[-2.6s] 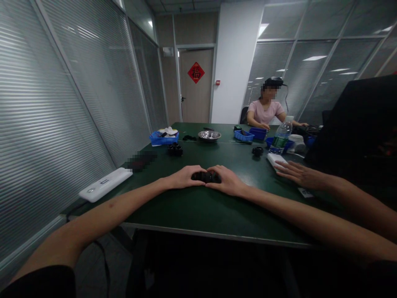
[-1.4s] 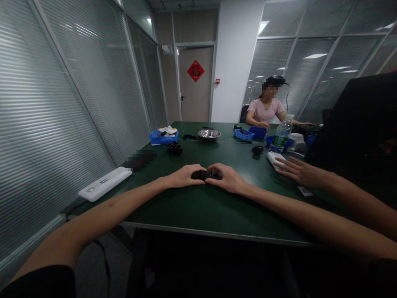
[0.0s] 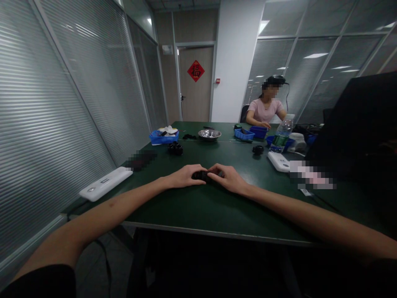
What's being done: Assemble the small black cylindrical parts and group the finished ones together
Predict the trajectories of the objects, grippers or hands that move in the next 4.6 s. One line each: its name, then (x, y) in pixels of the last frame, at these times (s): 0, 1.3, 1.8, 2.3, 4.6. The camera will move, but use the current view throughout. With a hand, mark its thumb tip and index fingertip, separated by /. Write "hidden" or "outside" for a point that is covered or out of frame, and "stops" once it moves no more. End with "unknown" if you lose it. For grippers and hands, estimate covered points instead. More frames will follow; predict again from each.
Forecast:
right hand: (209, 175)/(208, 173) (211, 177)/(209, 173) (211, 179)/(209, 168) (210, 178)/(209, 168) (206, 293)/(185, 287)

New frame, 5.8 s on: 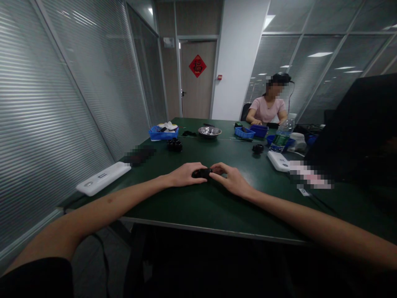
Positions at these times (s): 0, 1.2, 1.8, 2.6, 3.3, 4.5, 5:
small black cylindrical part: (207, 173) (216, 171) stops
left hand: (207, 181)/(208, 174) (205, 173)/(205, 165) (200, 178)/(200, 161) stops
right hand: (211, 175)/(211, 170) (216, 177)/(213, 167) (214, 180)/(217, 164) unknown

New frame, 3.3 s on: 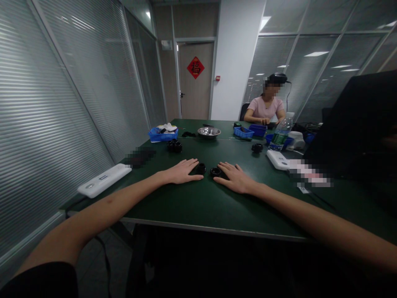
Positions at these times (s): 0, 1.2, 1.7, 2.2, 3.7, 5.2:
small black cylindrical part: (215, 172) (215, 172) (215, 172) (215, 172) (239, 158) (257, 151)
left hand: (201, 178)/(200, 162) (202, 177)/(200, 162) (201, 177)/(200, 162) (204, 177)/(203, 166) (206, 175)/(206, 167) (181, 156)/(179, 141)

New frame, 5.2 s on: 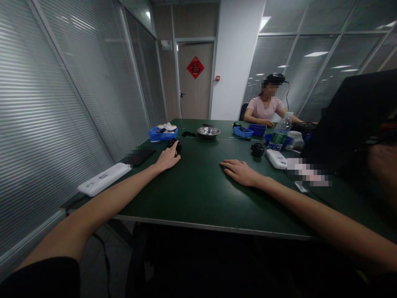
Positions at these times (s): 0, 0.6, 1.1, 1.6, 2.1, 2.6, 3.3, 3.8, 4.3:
small black cylindrical part: (178, 149) (178, 148) (181, 150) (181, 150) (181, 151) (188, 156) (206, 172) stops
left hand: (180, 156)/(178, 141) (179, 155)/(178, 147) (178, 154)/(179, 151) (182, 157)/(181, 152) (182, 156)/(182, 151) (191, 158)/(190, 153) (206, 183)/(211, 175) stops

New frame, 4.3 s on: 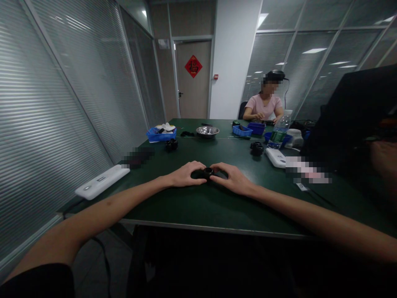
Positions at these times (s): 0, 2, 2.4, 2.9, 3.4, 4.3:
left hand: (206, 182)/(209, 174) (227, 244)/(242, 245) (209, 171)/(206, 164) (212, 179)/(213, 173) stops

